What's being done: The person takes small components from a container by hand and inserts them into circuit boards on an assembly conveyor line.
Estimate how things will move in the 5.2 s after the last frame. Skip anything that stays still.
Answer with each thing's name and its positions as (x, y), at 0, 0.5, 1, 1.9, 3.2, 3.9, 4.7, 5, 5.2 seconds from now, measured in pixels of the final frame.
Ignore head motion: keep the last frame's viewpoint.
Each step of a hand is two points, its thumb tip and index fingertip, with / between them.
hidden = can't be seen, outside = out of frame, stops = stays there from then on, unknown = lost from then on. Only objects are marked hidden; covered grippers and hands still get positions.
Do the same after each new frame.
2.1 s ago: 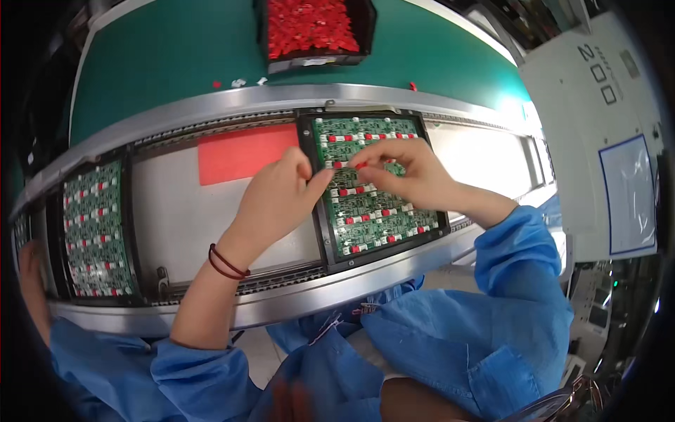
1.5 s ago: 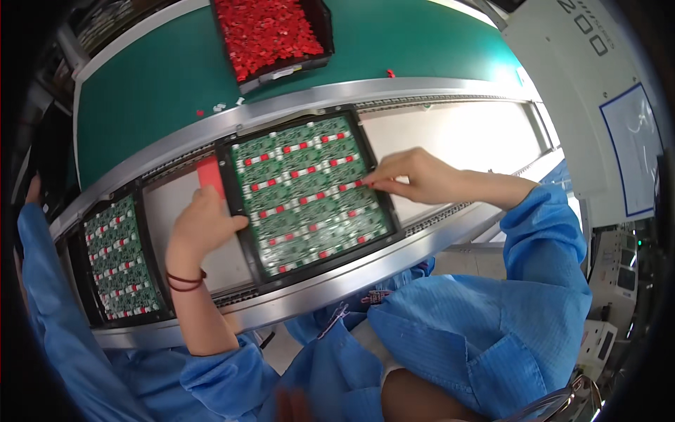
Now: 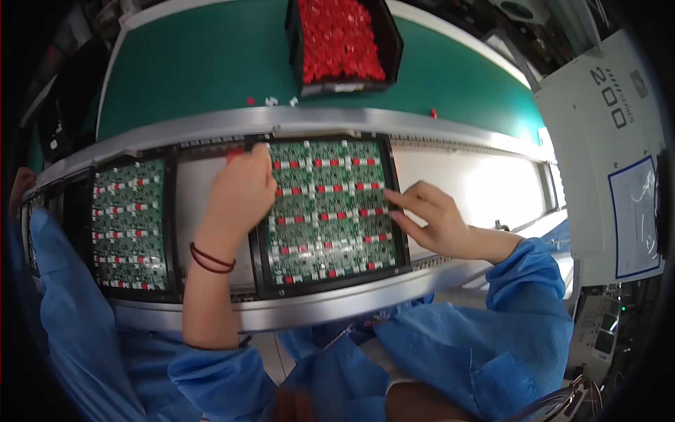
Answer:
small red connector: hidden hidden (304, 37) (315, 238) (308, 255) (279, 271) hidden hidden hidden
small red connector: hidden hidden hidden hidden hidden hidden hidden (141, 111) (124, 203)
left hand: (263, 175)/(258, 171) (229, 202)/(225, 192) (234, 196)/(227, 192) (240, 191)/(240, 188) (227, 190)/(226, 190) (201, 193)/(198, 195) (163, 215)/(163, 213) (142, 201)/(166, 193) (128, 191)/(154, 175)
right hand: (397, 215)/(388, 196) (322, 62)/(313, 50) (312, 47)/(309, 32) (323, 239)/(309, 232) (314, 262)/(309, 254) (293, 257)/(276, 240) (222, 73)/(221, 66) (167, 102)/(166, 93) (149, 195)/(143, 185)

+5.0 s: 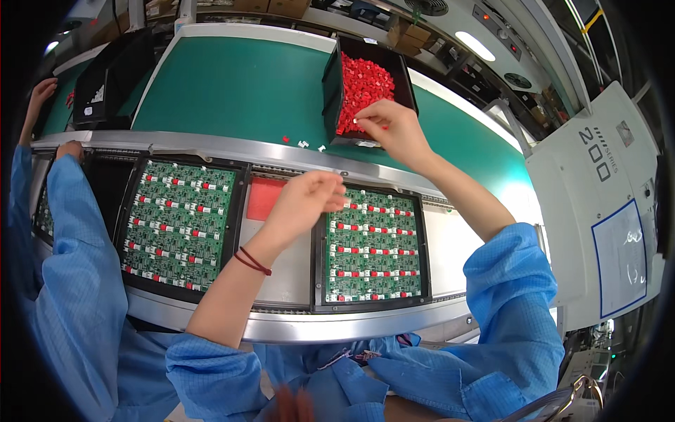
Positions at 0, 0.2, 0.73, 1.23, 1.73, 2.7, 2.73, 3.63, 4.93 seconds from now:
small red connector: (355, 121) (335, 175) (378, 208) (427, 266) (424, 267) (419, 257) (419, 257) hidden hidden
small red connector: hidden hidden hidden hidden hidden (375, 232) (373, 232) (393, 251) hidden
left hand: (334, 181)/(342, 183) (327, 169)/(341, 167) (347, 180)/(347, 182) (360, 182)/(359, 180) (366, 184)/(365, 183) (369, 228)/(375, 214) (367, 227)/(373, 212) (348, 204)/(352, 202) (307, 202)/(312, 202)
right hand: (363, 124)/(360, 117) (346, 178)/(339, 170) (384, 216)/(378, 210) (430, 267)/(428, 264) (429, 269)/(427, 265) (379, 237)/(371, 229) (377, 237)/(369, 229) (397, 257)/(394, 253) (335, 135)/(328, 124)

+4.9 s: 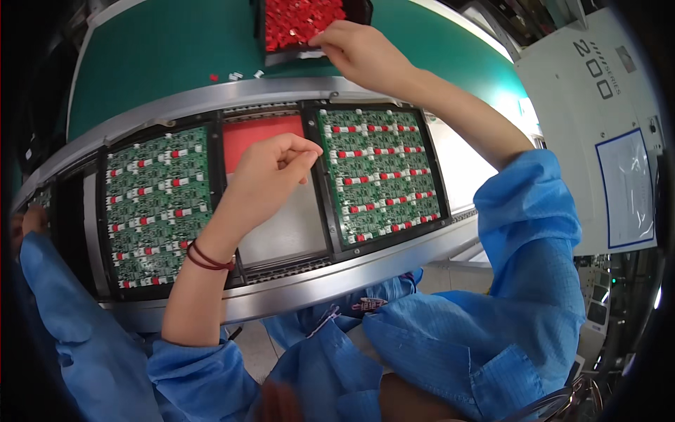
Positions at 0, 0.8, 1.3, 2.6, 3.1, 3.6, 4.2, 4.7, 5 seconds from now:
small red connector: hidden (294, 17) (298, 142) (380, 210) (377, 215) (387, 221) hidden hidden hidden
left hand: (312, 155)/(317, 153) (291, 143)/(295, 145) (286, 118)/(315, 123) (274, 126)/(285, 130) (281, 127)/(287, 135) (275, 132)/(281, 133) (622, 188)/(609, 179) (616, 113)/(602, 94) (548, 47)/(522, 26)
right hand: (328, 55)/(315, 41) (297, 21)/(299, 14) (315, 140)/(306, 128) (388, 216)/(384, 209) (384, 220)/(382, 216) (406, 204)/(393, 190) (563, 131)/(559, 117) (566, 63)/(561, 59) (566, 54)/(563, 42)

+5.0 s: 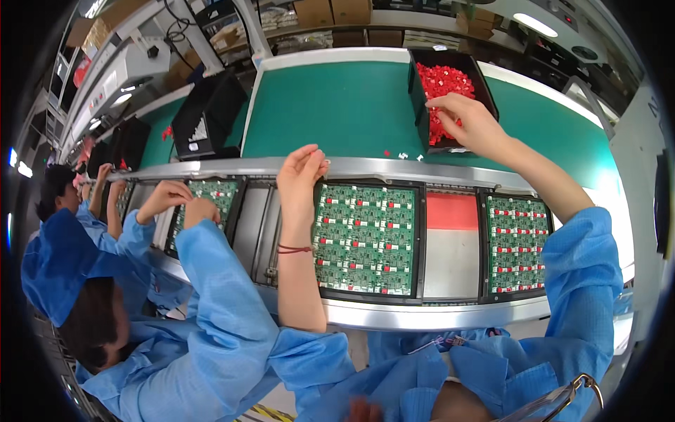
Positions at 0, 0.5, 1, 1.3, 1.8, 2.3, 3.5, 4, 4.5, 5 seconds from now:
small red connector: (429, 107) (404, 180) (409, 182) (397, 186) (395, 190) (390, 185) (386, 204) (380, 206) (386, 203) (386, 203)
left hand: (316, 154)/(315, 147) (339, 174)/(337, 168) (342, 185)/(343, 182) (332, 193)/(335, 192) (330, 196)/(333, 195) (327, 197)/(327, 195) (310, 189)/(312, 189) (301, 191)/(302, 190) (298, 188)/(298, 186) (299, 179)/(300, 179)
right hand: (443, 119)/(433, 110) (406, 177)/(401, 173) (406, 177)/(403, 175) (390, 184)/(387, 182) (383, 188)/(380, 185) (377, 188)/(373, 184) (370, 206)/(368, 203) (359, 208)/(361, 206) (360, 187)/(356, 181) (375, 134)/(370, 121)

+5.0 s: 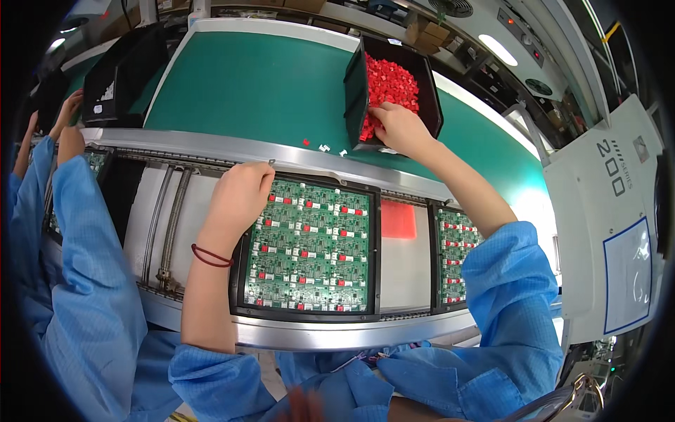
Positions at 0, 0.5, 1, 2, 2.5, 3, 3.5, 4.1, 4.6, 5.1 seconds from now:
small red connector: hidden hidden (320, 163) (316, 193) (314, 204) (321, 209) (320, 212) (324, 215) (329, 217) (332, 214)
left hand: (268, 179)/(268, 178) (269, 185)/(266, 185) (279, 167)/(311, 185) (283, 195)/(295, 201) (266, 178)/(276, 195) (277, 184)/(284, 184) (278, 181)/(279, 184) (279, 185)/(282, 185) (287, 189)/(287, 188) (289, 190)/(288, 189)
right hand: (379, 130)/(374, 112) (384, 130)/(381, 119) (332, 169)/(325, 154) (295, 202)/(281, 195) (320, 207)/(318, 201) (327, 211)/(326, 207) (324, 214)/(321, 208) (327, 220)/(326, 213) (330, 222)/(330, 215) (336, 220)/(332, 212)

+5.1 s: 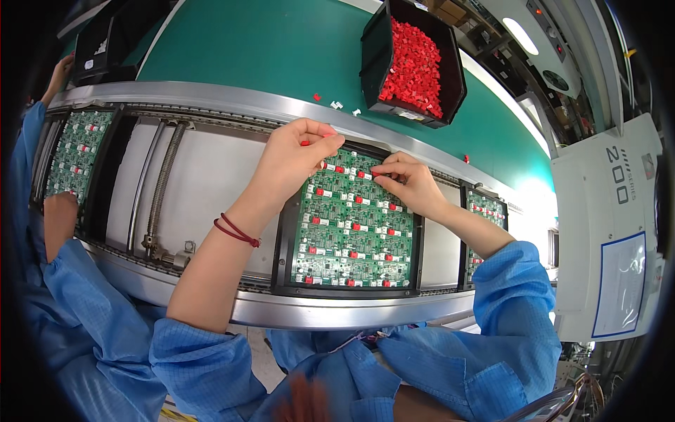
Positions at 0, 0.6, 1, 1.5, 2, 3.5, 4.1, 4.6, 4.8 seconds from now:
small red connector: (305, 142) (310, 146) (376, 170) (391, 167) (427, 179) hidden hidden hidden hidden
left hand: (341, 137)/(334, 137) (346, 143)/(341, 143) (376, 173)/(379, 175) (392, 163)/(382, 188) (384, 149)/(380, 155) (380, 139)/(376, 148) (421, 160)/(421, 158) (382, 150)/(386, 146) (380, 149)/(384, 144)
right hand: (380, 182)/(374, 172) (383, 183)/(377, 174) (397, 180)/(387, 156) (395, 177)/(384, 158) (432, 187)/(425, 179) (461, 194)/(464, 183) (444, 191)/(443, 176) (394, 162)/(377, 155) (391, 162)/(374, 157)

